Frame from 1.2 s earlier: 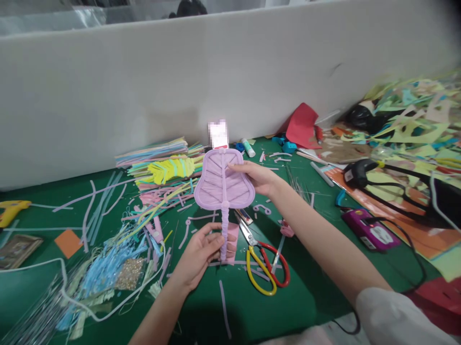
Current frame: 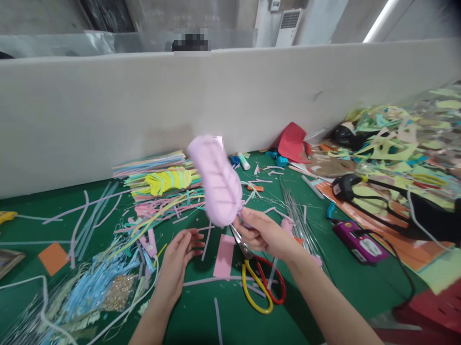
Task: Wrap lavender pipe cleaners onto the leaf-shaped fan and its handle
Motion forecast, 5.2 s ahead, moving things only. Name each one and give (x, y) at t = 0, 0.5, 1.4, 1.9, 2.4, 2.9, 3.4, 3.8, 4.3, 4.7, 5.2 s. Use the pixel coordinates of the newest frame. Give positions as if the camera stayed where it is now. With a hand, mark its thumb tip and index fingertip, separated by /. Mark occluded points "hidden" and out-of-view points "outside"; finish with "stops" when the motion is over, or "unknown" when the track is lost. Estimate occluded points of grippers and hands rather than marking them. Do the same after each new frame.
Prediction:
lavender leaf-shaped fan: (218, 185) (190, 222) (178, 221) (181, 217) (186, 222) (194, 223) (194, 224) (185, 227) (197, 228) (201, 229) (198, 220)
long green floral wire: hidden hidden hidden hidden hidden hidden hidden hidden (268, 212) (279, 203) (303, 264)
left hand: (193, 233)/(196, 233) (165, 231)/(186, 221) (157, 225)/(166, 215) (139, 227)/(165, 216) (150, 228)/(170, 215) (185, 237)/(178, 216) (183, 233)/(179, 217) (174, 232)/(172, 224) (183, 230)/(169, 217) (190, 231)/(185, 219) (195, 234)/(168, 210)
right hand: (241, 211)/(239, 228) (217, 234)/(217, 250) (210, 247)/(208, 249) (218, 246)/(215, 248) (214, 248)/(214, 250) (208, 245)/(208, 250) (210, 239)/(209, 248) (223, 226)/(225, 225) (243, 208)/(236, 202) (274, 200)/(263, 209) (251, 220)/(241, 227)

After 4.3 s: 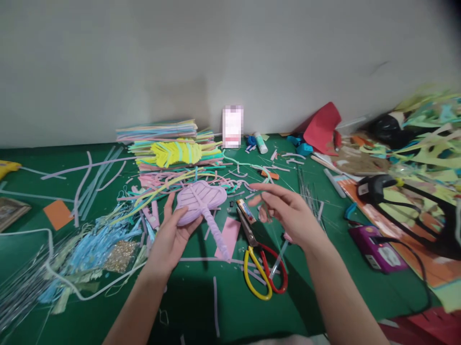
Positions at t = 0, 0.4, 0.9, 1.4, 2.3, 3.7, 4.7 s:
lavender leaf-shaped fan: (203, 207) (207, 209) (207, 199) (202, 193) (222, 215) (233, 203) (228, 210)
long green floral wire: (292, 203) (314, 196) (332, 270) (299, 269) (409, 198) (399, 186) (364, 165)
left hand: (188, 207)/(174, 191) (196, 210)/(191, 195) (203, 214)/(173, 183) (199, 206)/(155, 181) (248, 199)/(257, 192) (257, 199)/(261, 196) (249, 195)/(251, 190)
right hand: (262, 195)/(253, 186) (308, 190)/(290, 199) (271, 210)/(255, 214) (230, 226)/(226, 238) (359, 185)/(329, 176) (336, 187)/(304, 199) (315, 165)/(280, 190)

